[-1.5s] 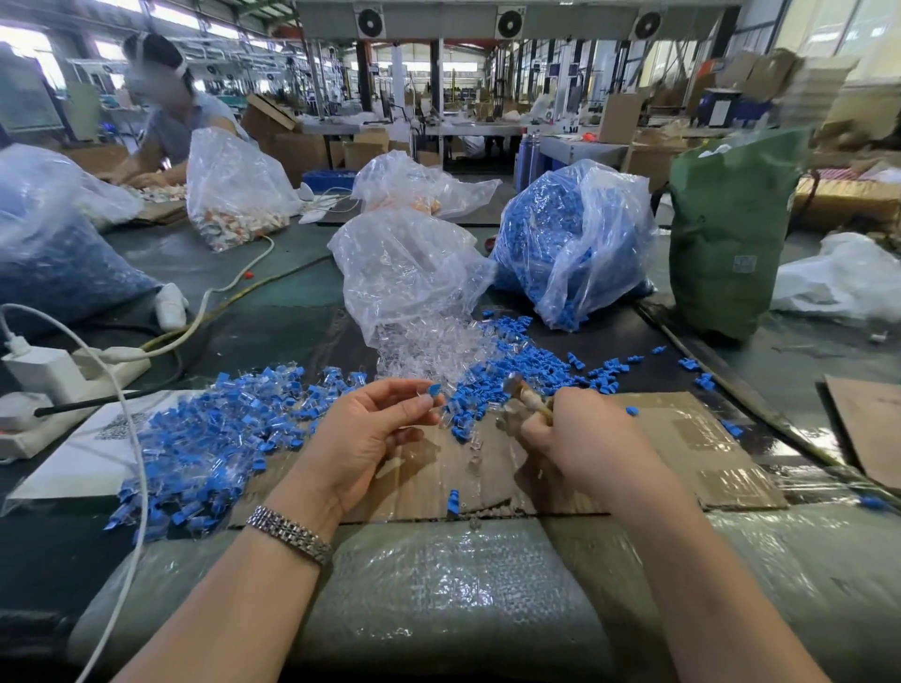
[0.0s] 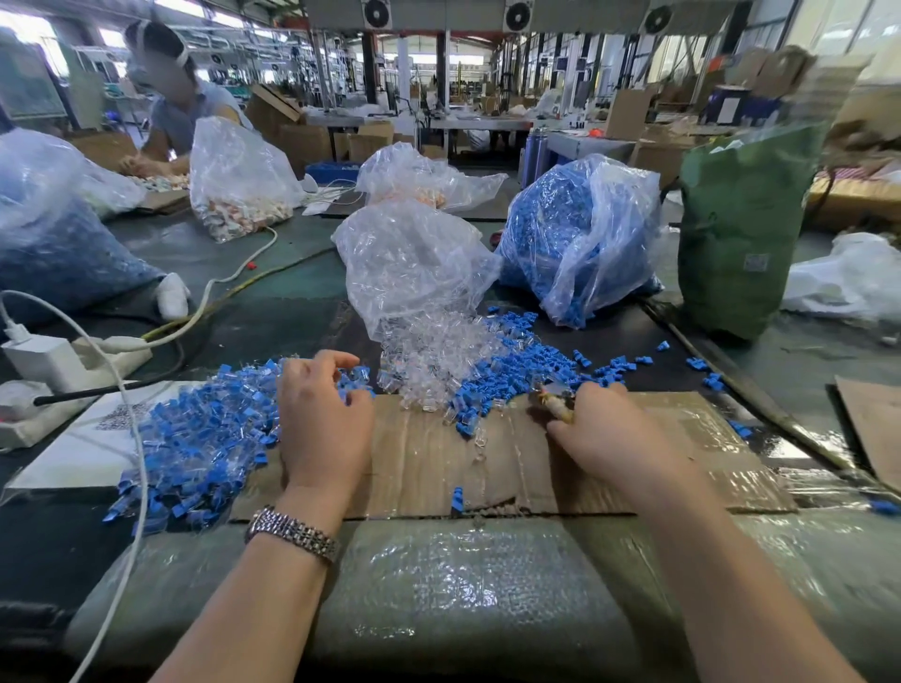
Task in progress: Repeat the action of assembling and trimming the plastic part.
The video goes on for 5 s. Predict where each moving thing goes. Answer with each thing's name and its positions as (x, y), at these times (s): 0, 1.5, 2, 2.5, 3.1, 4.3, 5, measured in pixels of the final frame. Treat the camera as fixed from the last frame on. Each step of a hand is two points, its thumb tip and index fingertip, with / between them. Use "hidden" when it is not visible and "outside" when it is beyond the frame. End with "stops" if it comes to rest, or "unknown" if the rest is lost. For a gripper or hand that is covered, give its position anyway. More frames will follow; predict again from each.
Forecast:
red-handled cutting pliers: (562, 408) (606, 434) (606, 434) (606, 434) (582, 429) (479, 438) (534, 393)
small blue plastic piece: hidden (448, 393) (439, 407) (444, 403) (448, 398) (426, 389) hidden
left hand: (350, 390)/(356, 363) (431, 394)/(430, 391) (434, 398)/(445, 405) (444, 415)/(451, 398) (443, 412)/(450, 392) (422, 404)/(428, 384) (369, 394)/(365, 376)
right hand: (549, 420)/(576, 419) (457, 393)/(456, 390) (448, 404)/(448, 400) (455, 401)/(451, 400) (533, 431)/(569, 398) (458, 439)/(466, 455) (500, 398)/(537, 424)

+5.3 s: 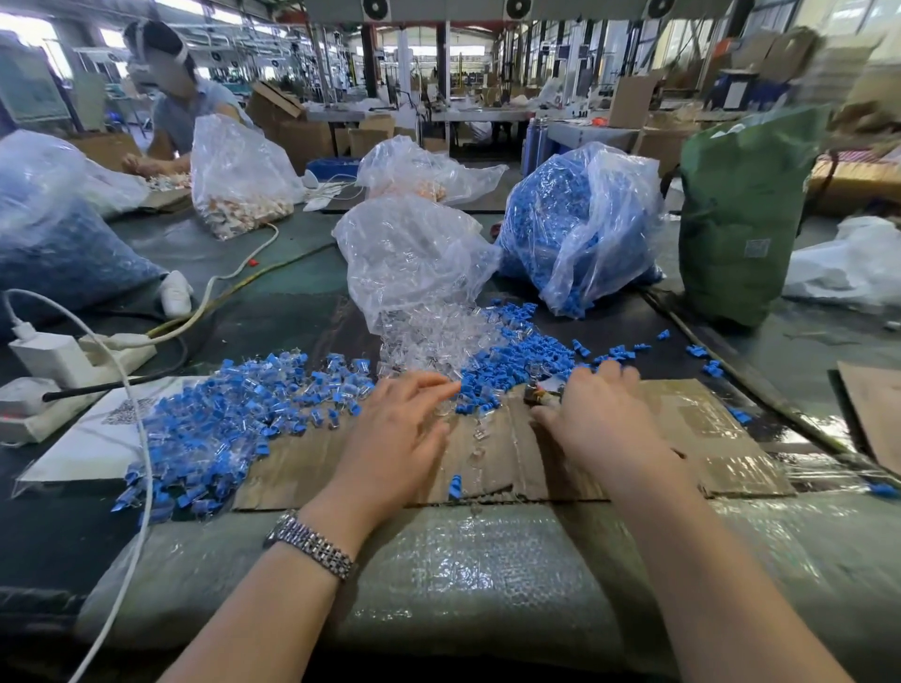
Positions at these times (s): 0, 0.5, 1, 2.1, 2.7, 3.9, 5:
red-handled cutting pliers: (552, 400) (605, 426) (605, 426) (605, 426) (605, 426) (605, 426) (469, 426)
small blue plastic piece: hidden hidden hidden hidden (464, 386) (442, 400) (416, 374)
small clear plastic piece: hidden hidden hidden hidden (432, 391) (434, 401) (414, 380)
left hand: (450, 416)/(461, 377) (444, 422)/(454, 407) (443, 421)/(451, 410) (446, 421)/(445, 410) (428, 400)/(436, 389) (435, 415)/(445, 395) (410, 389)/(417, 366)
right hand: (534, 406)/(572, 387) (478, 401)/(467, 398) (441, 418)/(453, 414) (480, 396)/(475, 386) (469, 391)/(466, 379) (447, 406)/(451, 393) (454, 438)/(469, 462)

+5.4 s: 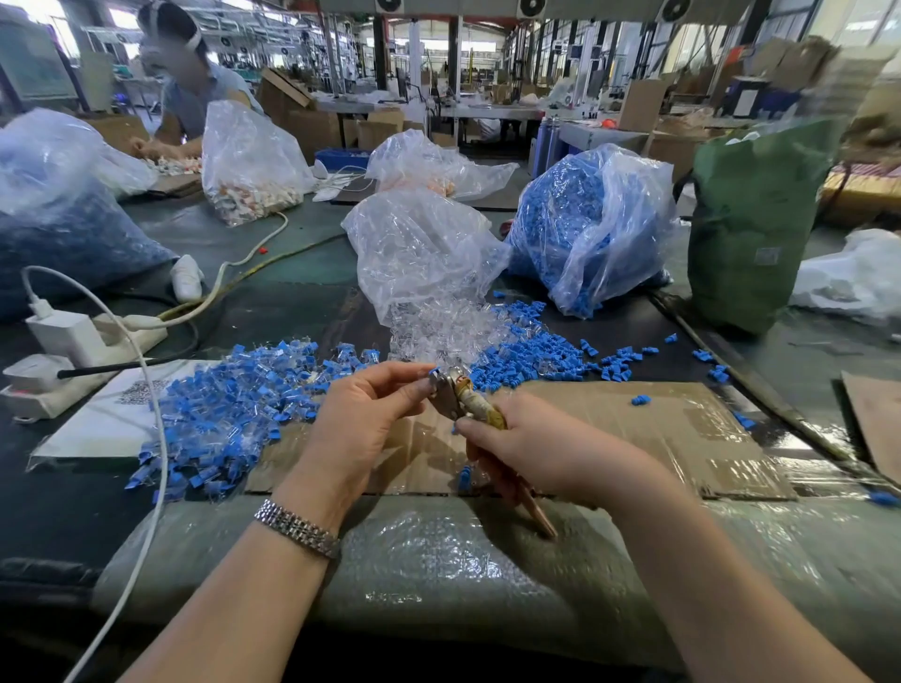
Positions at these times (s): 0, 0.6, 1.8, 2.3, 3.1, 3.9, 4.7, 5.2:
red-handled cutting pliers: (483, 425) (570, 401) (626, 430) (626, 430) (626, 430) (552, 387) (487, 424) (560, 387)
small blue plastic piece: hidden hidden hidden (468, 392) (463, 396) (438, 370) (438, 377) hidden
small clear plastic piece: hidden hidden hidden (453, 389) (456, 399) (433, 377) (436, 383) hidden
left hand: (431, 388)/(437, 369) (374, 381)/(377, 353) (469, 423)/(476, 407) (451, 389)/(467, 382) (455, 408)/(464, 391) (429, 389)/(436, 371) (435, 391)/(441, 373) (362, 375)/(359, 344)
right hand: (449, 422)/(475, 453) (548, 410)/(589, 408) (494, 379)/(494, 377) (474, 390)/(470, 387) (470, 394)/(466, 389) (537, 407)/(552, 429) (449, 418)/(476, 450) (536, 394)/(569, 416)

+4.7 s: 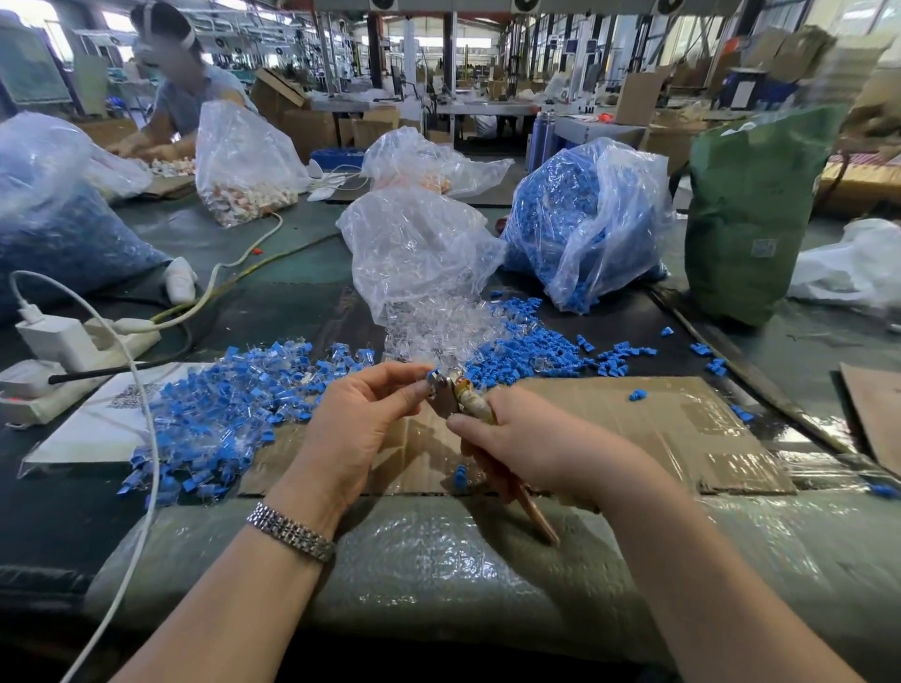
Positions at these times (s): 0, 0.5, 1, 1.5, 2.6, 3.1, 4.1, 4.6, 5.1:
red-handled cutting pliers: (479, 423) (555, 383) (614, 418) (614, 418) (614, 418) (614, 418) (614, 418) (556, 380) (478, 411)
small blue plastic piece: hidden hidden hidden hidden (454, 378) (445, 389) (446, 392) (434, 376) (424, 369)
left hand: (428, 390)/(434, 372) (355, 375)/(352, 344) (422, 395)/(434, 394) (477, 426)/(467, 418) (427, 398)/(429, 382) (437, 408)/(445, 385) (439, 411)/(446, 390) (426, 397)/(432, 378) (421, 389)/(425, 367)
right hand: (443, 417)/(471, 449) (532, 391)/(565, 413) (454, 396)/(489, 402) (476, 387)/(470, 394) (464, 380)/(464, 378) (454, 391)/(450, 389) (477, 378)/(477, 362) (555, 400)/(570, 417) (458, 422)/(465, 434)

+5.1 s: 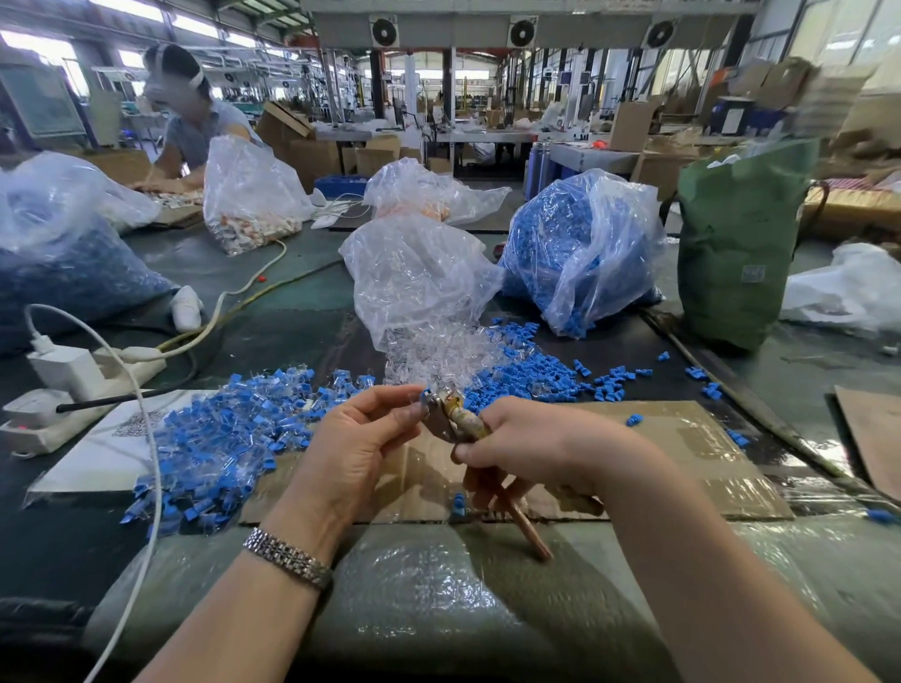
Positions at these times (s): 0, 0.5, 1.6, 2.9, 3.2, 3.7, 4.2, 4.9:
red-handled cutting pliers: (476, 439) (473, 443) (622, 451) (622, 451) (622, 451) (622, 451) (622, 451) (480, 427)
small blue plastic piece: (459, 503) (459, 503) hidden (470, 390) (455, 396) (453, 407) (452, 405) (435, 383)
small clear plastic piece: hidden hidden hidden (451, 406) (445, 399) (447, 409) (446, 409) (434, 390)
left hand: (421, 417)/(425, 394) (424, 417)/(424, 397) (423, 421)/(437, 417) (442, 410)/(447, 400) (439, 400)/(454, 399) (455, 418)/(458, 405) (448, 418)/(455, 403) (435, 391)/(436, 377)
right hand: (457, 450)/(464, 461) (435, 436)/(460, 479) (485, 441)/(482, 439) (471, 379)/(471, 378) (460, 393)/(459, 392) (459, 408)/(460, 406) (480, 401)/(499, 382) (464, 442)/(476, 457)

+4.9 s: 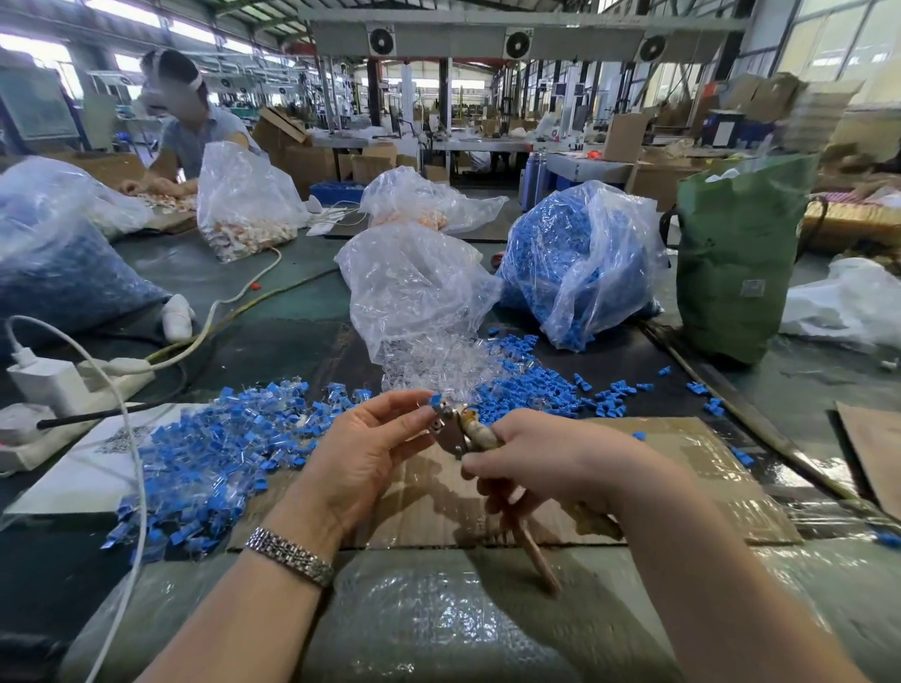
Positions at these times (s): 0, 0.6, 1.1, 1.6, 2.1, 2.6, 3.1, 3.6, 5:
red-handled cutting pliers: (483, 451) (481, 450) (549, 417) (618, 462) (618, 462) (618, 462) (618, 462) (618, 462) (482, 445)
small blue plastic piece: (466, 455) (466, 455) (466, 455) hidden hidden hidden (463, 408) (453, 425) (439, 401)
small clear plastic piece: (485, 472) (485, 472) (485, 472) hidden hidden hidden (451, 421) (444, 423) (437, 408)
left hand: (435, 410)/(435, 395) (440, 432)/(446, 415) (372, 410)/(381, 390) (442, 435)/(455, 408) (504, 468)/(497, 452) (458, 436)/(456, 437) (443, 430)/(439, 419) (451, 438)/(461, 422) (436, 415)/(443, 397)
right hand: (464, 464)/(478, 480) (441, 445)/(476, 487) (520, 424)/(556, 450) (444, 449)/(468, 443) (500, 391)/(500, 396) (489, 396)/(491, 400) (469, 406)/(467, 409) (456, 424)/(457, 427) (468, 457)/(482, 477)

